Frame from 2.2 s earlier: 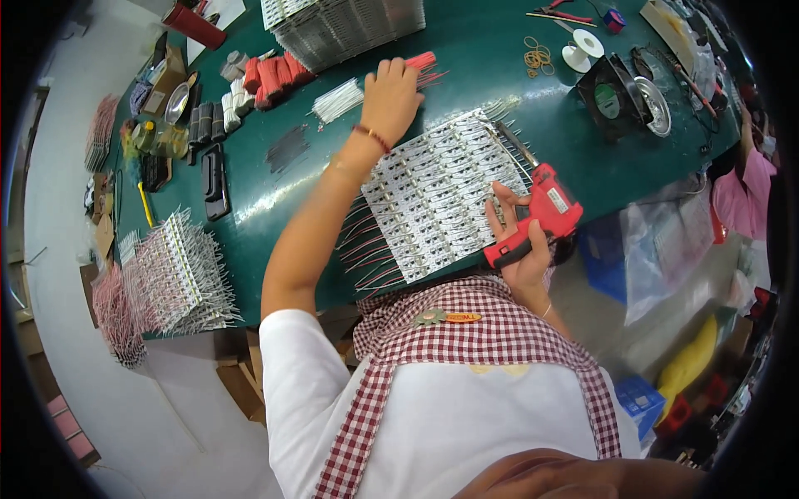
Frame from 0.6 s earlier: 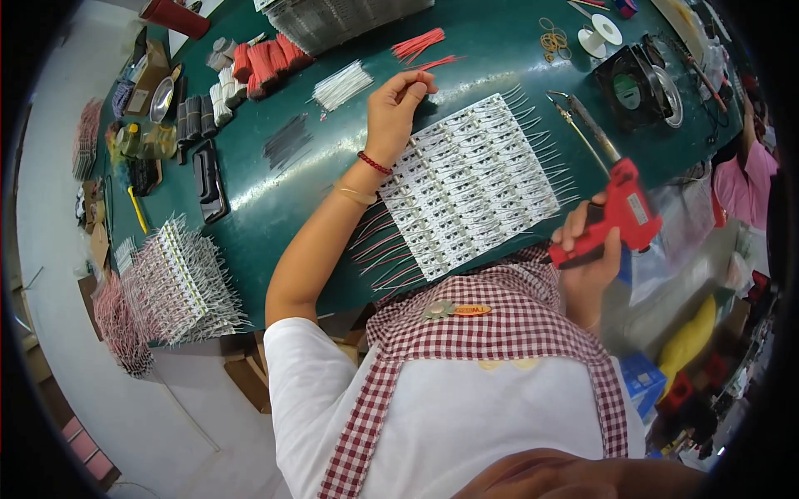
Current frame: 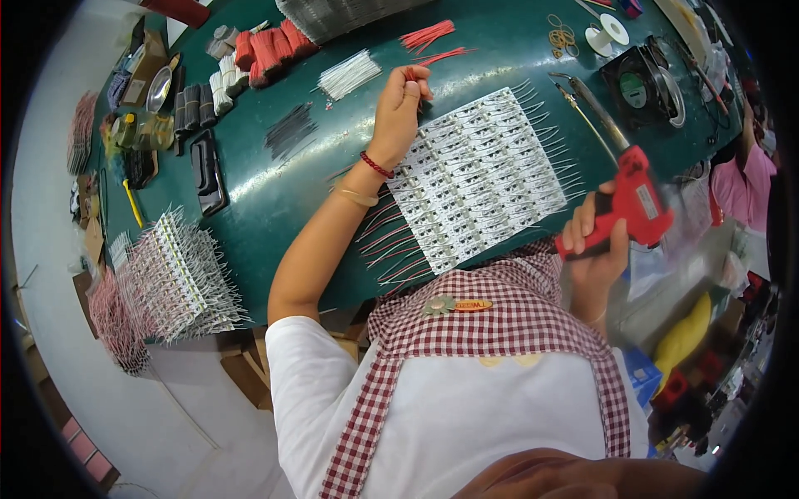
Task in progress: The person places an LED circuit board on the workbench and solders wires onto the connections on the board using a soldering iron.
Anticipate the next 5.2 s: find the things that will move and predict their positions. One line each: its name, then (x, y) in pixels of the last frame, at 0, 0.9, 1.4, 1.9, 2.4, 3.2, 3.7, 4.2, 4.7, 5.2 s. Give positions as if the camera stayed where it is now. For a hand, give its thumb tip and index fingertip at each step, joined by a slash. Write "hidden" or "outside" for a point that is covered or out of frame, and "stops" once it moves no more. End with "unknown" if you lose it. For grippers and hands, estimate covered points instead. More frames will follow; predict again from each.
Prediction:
red soldering gun: (634, 202) (616, 188) (569, 168) (568, 175) (547, 177) (513, 192) (518, 192) (526, 205) stops
small bunch of red wires: (416, 82) (485, 135) (525, 212) (508, 203) (402, 144) (397, 141) (396, 142) (404, 153) stops
left hand: (416, 78)/(429, 75) (475, 136)/(481, 137) (515, 212)/(516, 211) (498, 207)/(500, 203) (383, 153)/(397, 139) (389, 155)/(398, 144) (383, 155)/(401, 141) (394, 169)/(410, 153) stops
right hand: (628, 219)/(603, 182) (593, 207)/(585, 174) (543, 193)/(537, 178) (541, 201)/(536, 177) (528, 206)/(523, 206) (489, 227)/(497, 210) (498, 223)/(496, 212) (503, 237)/(505, 232) stops

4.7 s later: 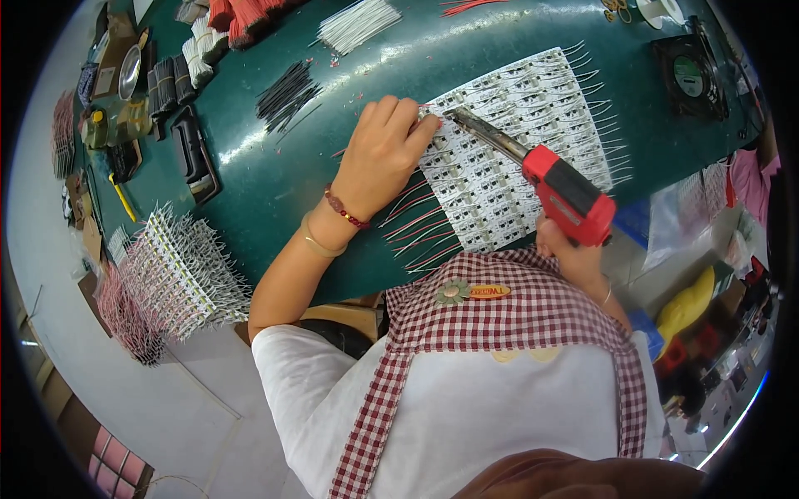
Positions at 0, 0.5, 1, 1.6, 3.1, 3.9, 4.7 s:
red soldering gun: (563, 192) (567, 192) (567, 191) (566, 190) (568, 209) (583, 215) (569, 217)
small bunch of red wires: (428, 119) (424, 117) (427, 113) (430, 113) (440, 129) (441, 124) (447, 144)
left hand: (418, 136)/(434, 122) (417, 134)/(433, 125) (420, 133)/(437, 122) (419, 133)/(440, 120) (426, 148)/(445, 137) (435, 150)/(445, 135) (429, 159)/(452, 148)
right hand: (542, 221)/(542, 215) (542, 223)/(543, 210) (541, 226)/(541, 218) (541, 223)/(543, 215) (542, 240)/(543, 224) (555, 241)/(553, 240) (541, 248)/(543, 236)

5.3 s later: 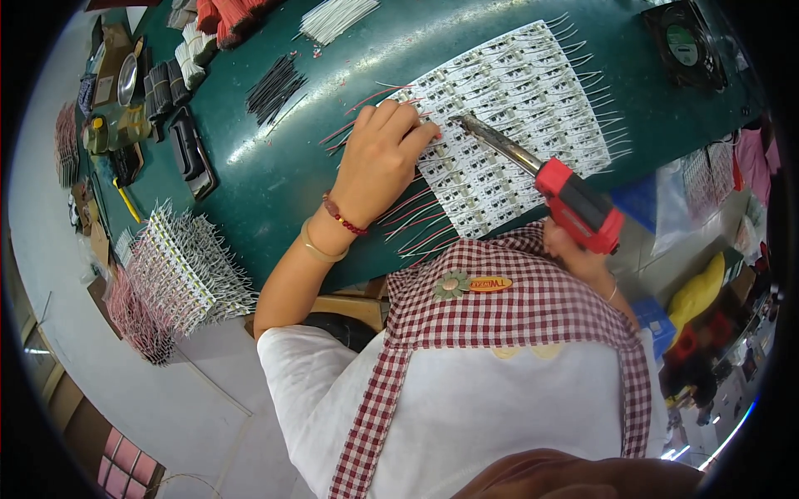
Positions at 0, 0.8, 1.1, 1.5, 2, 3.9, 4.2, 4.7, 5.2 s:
red soldering gun: (576, 203) (574, 209) (567, 210) (578, 212) (578, 220) (582, 225) (579, 229) (582, 229) (588, 226)
small bunch of red wires: (432, 126) (447, 142) (446, 141) (446, 143) (451, 154) (454, 163) stops
left hand: (413, 144)/(430, 131) (426, 157)/(443, 142) (429, 157)/(445, 142) (430, 157)/(443, 142) (433, 171)/(452, 154) (440, 175)/(457, 165) stops
right hand: (546, 233)/(544, 220) (548, 242)/(546, 224) (542, 240)/(543, 223) (549, 242)/(547, 230) (554, 249)/(554, 236) (557, 254)/(558, 242) (557, 258)/(558, 236) (559, 256)/(560, 240) (559, 254)/(559, 243)

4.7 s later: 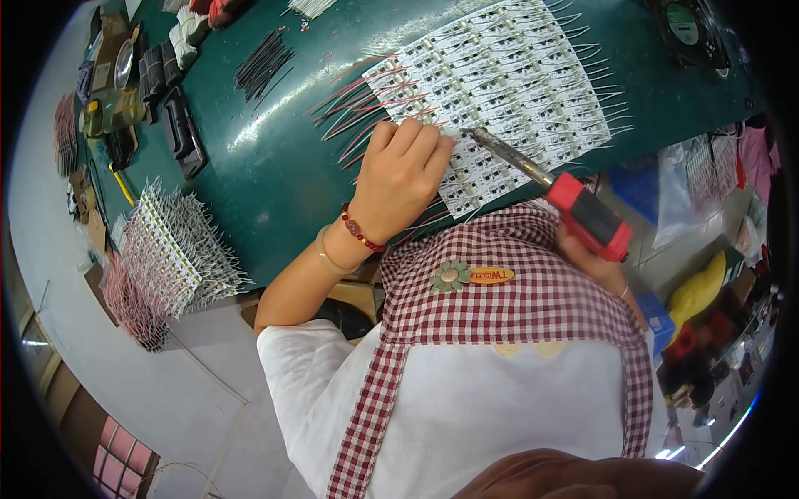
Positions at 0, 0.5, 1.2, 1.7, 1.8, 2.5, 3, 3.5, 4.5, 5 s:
red soldering gun: (584, 213) (591, 211) (576, 206) (663, 199) (706, 193) (749, 165) (645, 145) (651, 151) (588, 191) (588, 191)
small bunch of red wires: (448, 140) (449, 139) (446, 138) (453, 135) (443, 144) (467, 203) (467, 183) (464, 130) (457, 120) (458, 119)
left hand: (434, 154)/(451, 140) (435, 155)/(449, 141) (434, 153)/(448, 140) (433, 152)/(450, 138) (425, 157)/(439, 143) (460, 200)/(461, 198) (460, 183)/(462, 184) (449, 140)/(456, 134) (435, 135)/(457, 121) (437, 136)/(459, 122)
right hand: (559, 241)/(561, 225) (560, 240)/(560, 228) (554, 235)/(551, 221) (636, 219)/(629, 180) (690, 209)/(679, 166) (740, 154)/(734, 143) (636, 159)/(620, 132) (638, 168)/(620, 137) (565, 216)/(568, 215) (563, 219)/(564, 207)

